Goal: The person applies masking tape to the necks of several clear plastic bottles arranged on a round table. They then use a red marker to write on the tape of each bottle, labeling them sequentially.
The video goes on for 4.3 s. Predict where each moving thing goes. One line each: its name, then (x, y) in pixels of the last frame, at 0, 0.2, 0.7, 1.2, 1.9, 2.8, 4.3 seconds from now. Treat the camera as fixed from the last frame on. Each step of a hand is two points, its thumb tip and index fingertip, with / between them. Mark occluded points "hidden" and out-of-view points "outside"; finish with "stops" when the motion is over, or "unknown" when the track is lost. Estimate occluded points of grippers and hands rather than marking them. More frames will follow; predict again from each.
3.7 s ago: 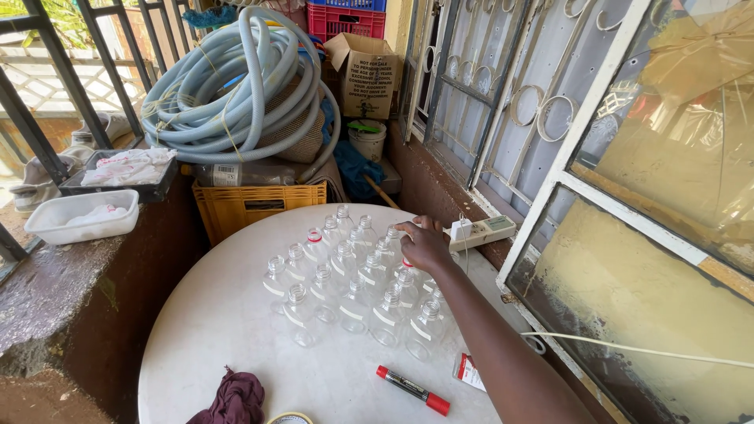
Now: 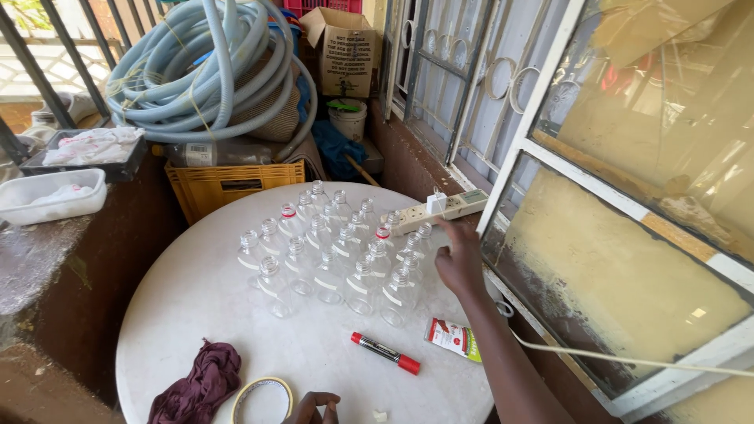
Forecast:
red marker pen: (385, 352) (385, 352) (364, 354) (329, 374) (414, 344) (412, 415) (380, 376)
red marker cap: (409, 365) (409, 365) (391, 369) (343, 416) outside (245, 302) hidden
clear plastic bottle with tape label: (275, 287) (275, 287) (275, 287) (275, 287) (275, 287) (275, 287) (331, 377)
right hand: (446, 250)/(436, 217) (420, 294)/(409, 287) (374, 366)/(372, 360) (336, 384)/(328, 395) (403, 347)/(395, 360) (388, 408)/(387, 403) (359, 367)/(349, 373)

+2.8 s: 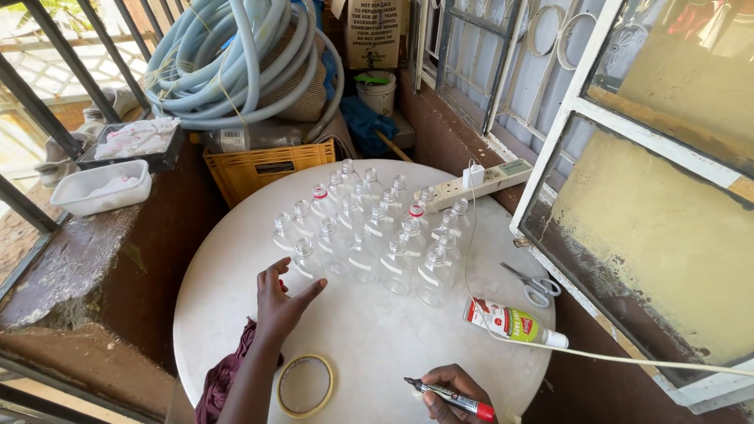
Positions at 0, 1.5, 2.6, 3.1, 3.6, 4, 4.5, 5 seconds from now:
red marker pen: (451, 398) (417, 358) (458, 375) (447, 387) (443, 386) (443, 393) stops
red marker cap: (282, 286) hidden hidden (357, 362) (359, 370) (361, 380) stops
clear plastic bottle with tape label: (309, 266) (367, 360) (377, 368) (385, 382) (389, 394) (388, 399) stops
left hand: (322, 282)/(289, 261) (353, 358)/(363, 378) (361, 336)/(375, 350) (379, 352)/(380, 354) (373, 350)/(374, 369) (373, 355)/(371, 378) stops
right hand: (426, 391)/(425, 385) (395, 350)/(386, 354) (434, 365)/(425, 354) (416, 382)/(416, 371) (414, 385)/(412, 372) (410, 391)/(407, 383) (414, 394)/(413, 375) (415, 395)/(414, 382)

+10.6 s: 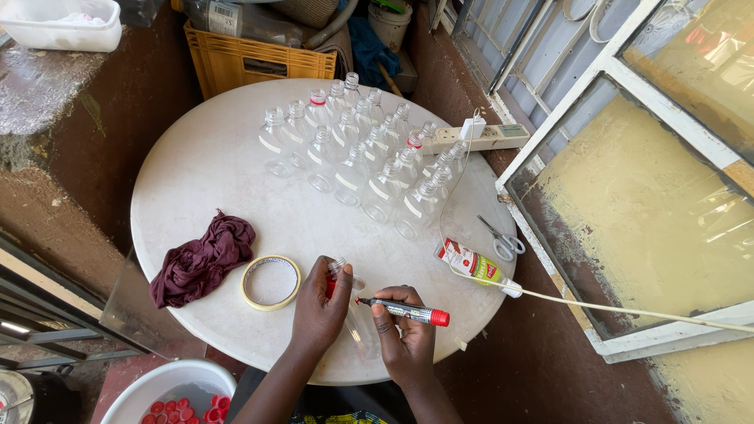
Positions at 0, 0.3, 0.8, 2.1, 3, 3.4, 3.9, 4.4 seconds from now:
right hand: (376, 306)/(376, 298) (391, 299)/(389, 294) (378, 308)/(379, 296) stops

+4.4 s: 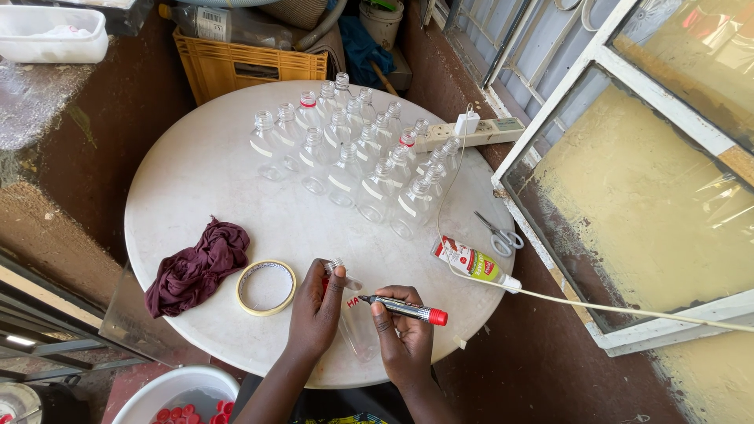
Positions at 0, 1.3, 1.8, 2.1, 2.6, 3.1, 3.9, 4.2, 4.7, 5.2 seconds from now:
red marker pen: (403, 307) (406, 308) (407, 307) (406, 307) (407, 305) (407, 304) (410, 302) (407, 300) (408, 304) (426, 307)
right hand: (375, 305)/(376, 296) (377, 303)/(378, 297) (378, 304)/(379, 297) (378, 303)/(379, 297) (379, 302)/(378, 296) (380, 300)/(381, 295) (382, 299)/(381, 294) (381, 298)/(381, 293) (381, 300)/(382, 296) (400, 298)/(401, 292)

